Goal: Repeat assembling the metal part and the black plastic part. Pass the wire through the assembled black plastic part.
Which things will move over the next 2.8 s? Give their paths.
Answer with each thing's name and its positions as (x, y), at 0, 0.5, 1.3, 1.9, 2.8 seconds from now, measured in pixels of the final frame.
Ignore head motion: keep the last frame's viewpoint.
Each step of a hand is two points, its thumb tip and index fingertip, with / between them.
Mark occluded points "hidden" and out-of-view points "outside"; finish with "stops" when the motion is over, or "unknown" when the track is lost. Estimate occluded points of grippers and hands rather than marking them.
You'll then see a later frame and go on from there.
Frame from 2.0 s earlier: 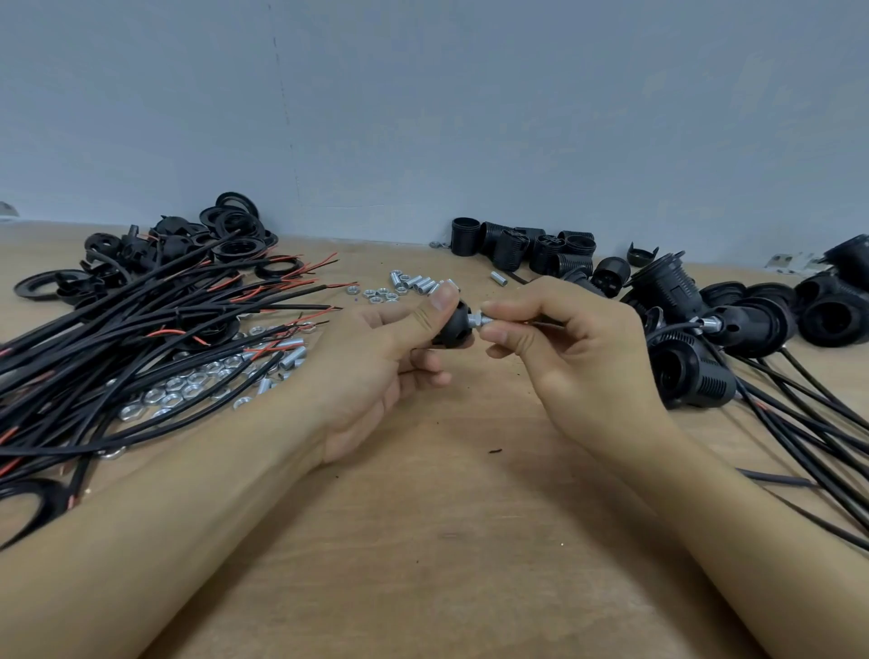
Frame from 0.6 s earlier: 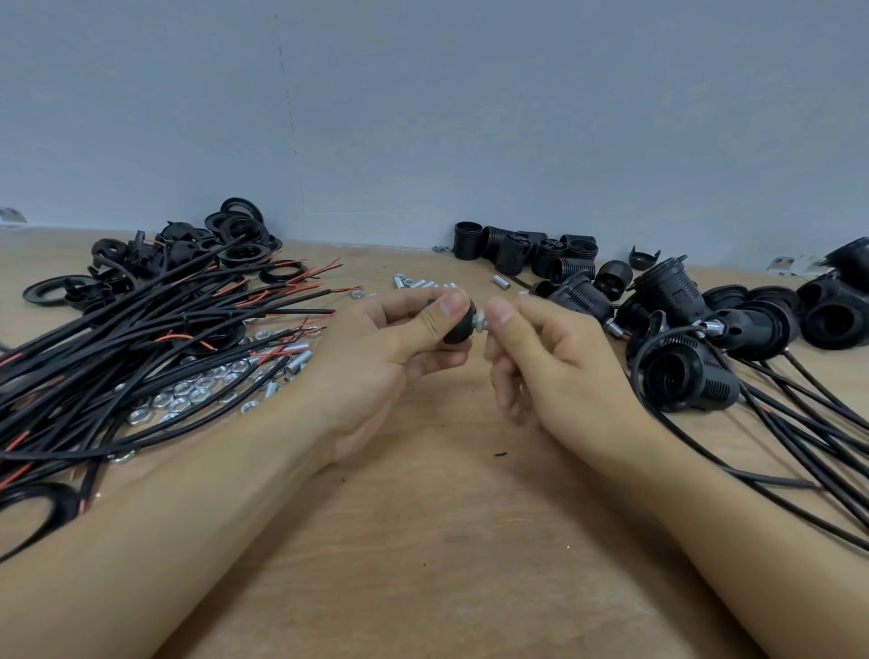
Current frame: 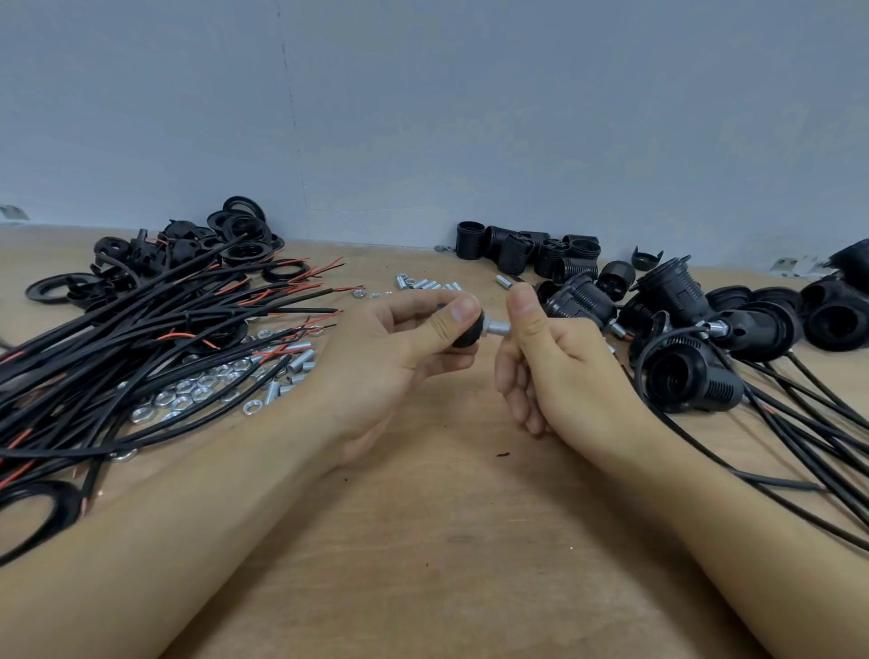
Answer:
black plastic socket cap: (468, 327) (471, 317) (516, 291) (512, 308) (506, 313)
threaded metal tube with nut: (497, 327) (493, 323) (536, 302) hidden hidden
black cable with red and black wires: hidden hidden (148, 84) (207, 184) (217, 191)
left hand: (464, 305)/(476, 308) (488, 336)/(480, 300) (150, 50)/(133, 61) (223, 148)/(217, 177) (231, 144)/(223, 180)
right hand: (508, 289)/(494, 372) (494, 296)/(528, 364) (535, 287)/(533, 338) (535, 309)/(532, 360) (530, 309)/(530, 360)

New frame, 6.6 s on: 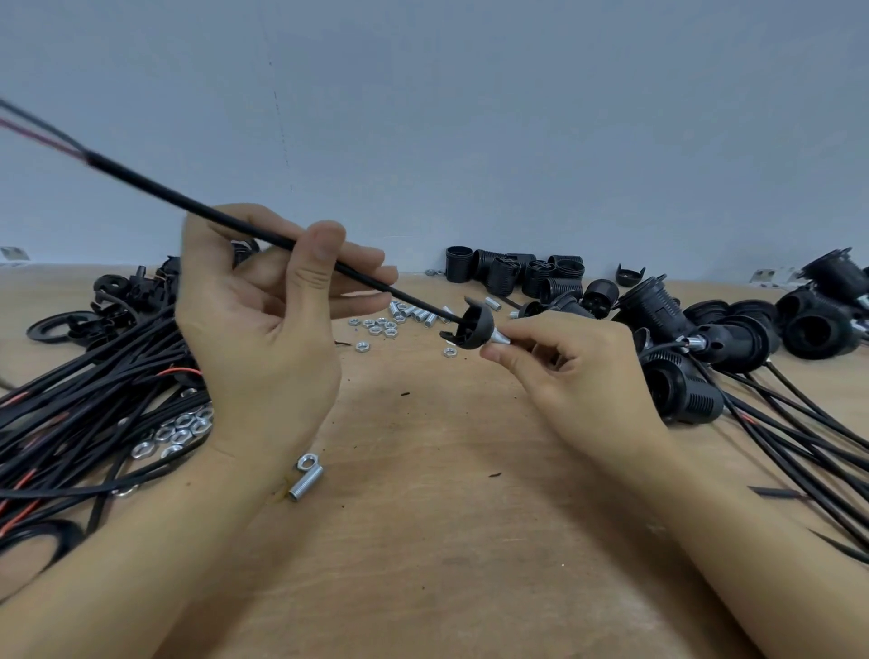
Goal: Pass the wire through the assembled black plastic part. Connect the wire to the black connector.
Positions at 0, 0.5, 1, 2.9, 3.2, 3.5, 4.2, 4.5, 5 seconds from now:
black plastic socket cap: (474, 326) (485, 344) (473, 364) (558, 406) (549, 421) (533, 438) (530, 433) (538, 425) hidden
threaded metal tube with nut: (498, 337) (509, 346) (500, 370) hidden hidden hidden hidden hidden hidden
black cable with red and black wires: (258, 234) (435, 328) (441, 349) (538, 269) (550, 402) (458, 332) (451, 351) (474, 331) (519, 352)
black threaded socket body: (501, 276) (501, 276) (501, 276) (492, 231) (420, 353) (417, 355) (419, 349) (419, 351) (426, 360)
left hand: (317, 202)/(319, 212) (337, 252)/(354, 279) (390, 298)/(422, 326) (511, 242)/(491, 215) (452, 380)/(435, 318) (443, 376)/(430, 321) (446, 365)/(433, 309) (448, 368)/(437, 310) (450, 376)/(443, 323)
right hand: (489, 345)/(491, 343) (500, 347)/(504, 351) (486, 372)/(446, 310) (540, 286)/(539, 296) (494, 310)/(491, 316) (472, 325)/(461, 352) (467, 345)/(463, 351) (485, 315)/(483, 335) (462, 343)/(466, 351)

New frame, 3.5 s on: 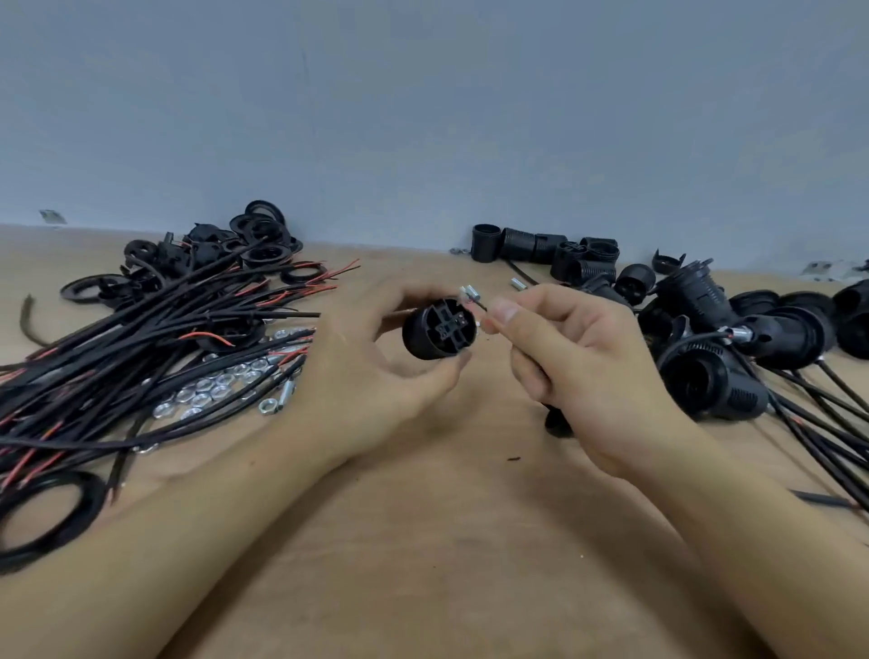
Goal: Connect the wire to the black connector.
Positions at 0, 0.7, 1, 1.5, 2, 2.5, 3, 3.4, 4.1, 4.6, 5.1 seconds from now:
black cable with red and black wires: (483, 307) (476, 325) (502, 306) (549, 331) (551, 342) (561, 336) (569, 333) (555, 332) (496, 330) (559, 371) (556, 365)
black threaded socket body: (439, 330) (440, 324) (440, 325) (447, 336) (452, 348) (479, 353) (486, 349) (457, 337) (455, 338) (451, 337) (447, 349)
left hand: (465, 353)/(454, 295) (469, 342)/(459, 282) (470, 345)/(463, 283) (472, 353)/(467, 298) (488, 369)/(480, 302) (517, 375)/(514, 307) (520, 365)/(521, 300) (500, 358)/(487, 292) (491, 359)/(484, 298) (491, 356)/(478, 296) (486, 371)/(480, 313)
right hand: (499, 301)/(486, 328) (494, 319)/(489, 326) (515, 289)/(511, 311) (488, 318)/(491, 327) (482, 332)/(493, 342) (502, 304)/(510, 323) (512, 299)/(532, 326) (507, 315)/(491, 328) (505, 318)/(498, 324) (503, 323)/(499, 330) (497, 334)/(490, 342)

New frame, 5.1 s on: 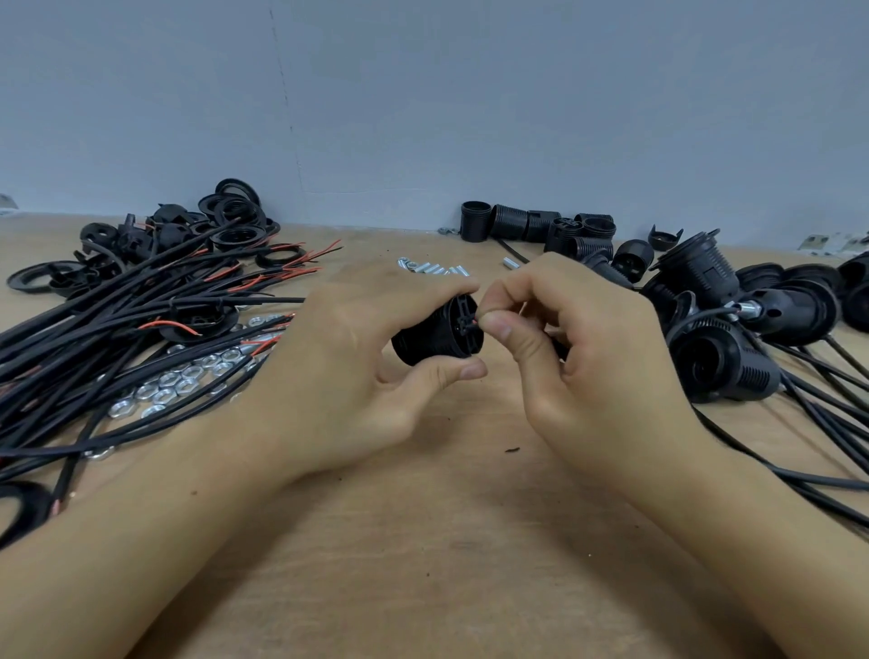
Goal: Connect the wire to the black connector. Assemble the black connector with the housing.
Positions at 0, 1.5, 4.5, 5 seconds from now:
black plastic socket cap: hidden (540, 378) (490, 374) (469, 373)
black cable with red and black wires: (558, 347) (505, 364) (625, 473) (624, 492)
black threaded socket body: (437, 332) (402, 340) (447, 387) (441, 384)
left hand: (481, 355)/(473, 291) (449, 335)/(456, 325) (446, 315)/(492, 286) unknown
right hand: (493, 313)/(485, 322) (528, 396)/(517, 348) (493, 338)/(454, 379) (470, 380)/(432, 392)

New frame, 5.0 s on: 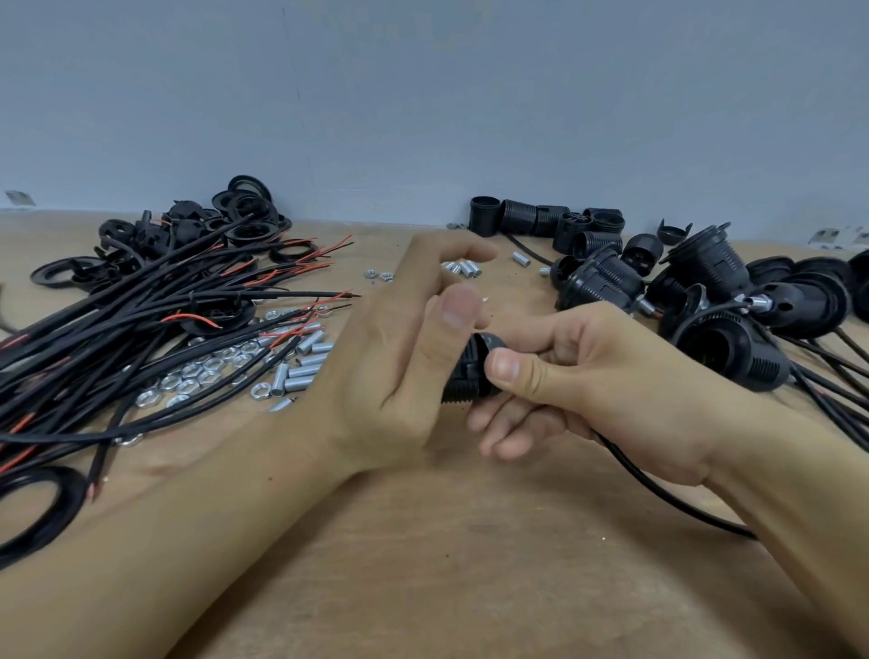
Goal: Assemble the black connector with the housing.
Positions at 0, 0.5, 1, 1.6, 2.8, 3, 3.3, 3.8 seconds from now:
black plastic socket cap: (486, 363) (499, 356) (507, 349) (511, 346) (513, 337) (540, 295) (538, 299) (531, 317)
threaded metal tube with nut: hidden (527, 361) (542, 350) (542, 351) (546, 344) (572, 309) (570, 310) (564, 322)
black cable with red and black wires: (638, 476) (672, 488) (674, 475) (680, 475) (678, 470) (676, 460) (672, 462) (592, 337)
black threaded socket body: (459, 374) (450, 352) (464, 351) (465, 353) (469, 341) (497, 285) (496, 294) (484, 303)
black plastic shade ring: (292, 250) (292, 250) (292, 250) (309, 243) (338, 110) (468, 244) (473, 261) (457, 307)
right hand: (488, 369)/(450, 381) (471, 376)/(452, 374) (481, 357)/(484, 364) (481, 360)/(482, 364) (492, 344)/(480, 349) (516, 302)/(508, 292) (514, 307)/(507, 290) (501, 346)/(510, 290)

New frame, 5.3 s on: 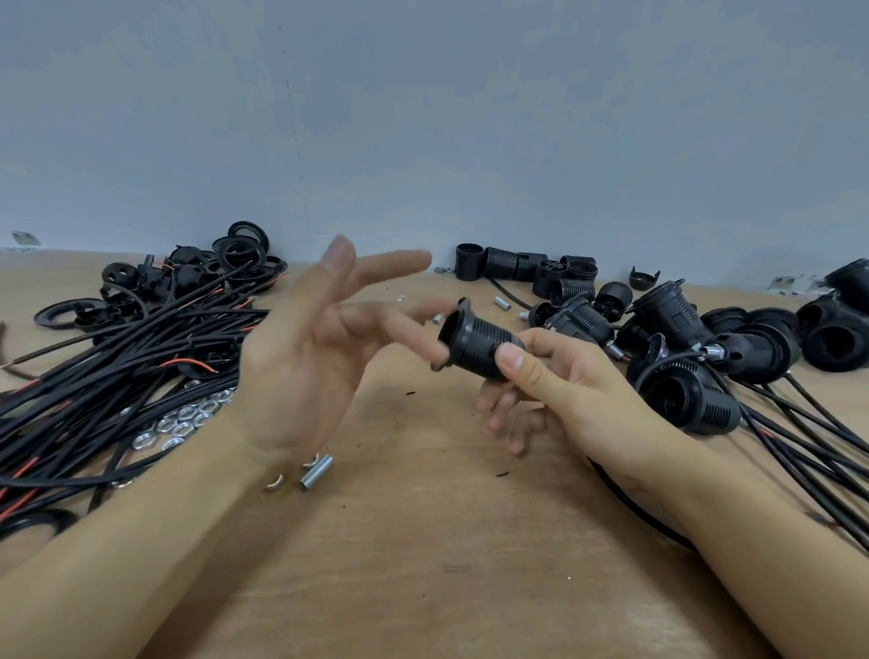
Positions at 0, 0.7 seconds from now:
left hand: (352, 263)/(422, 266) (384, 277)/(429, 280)

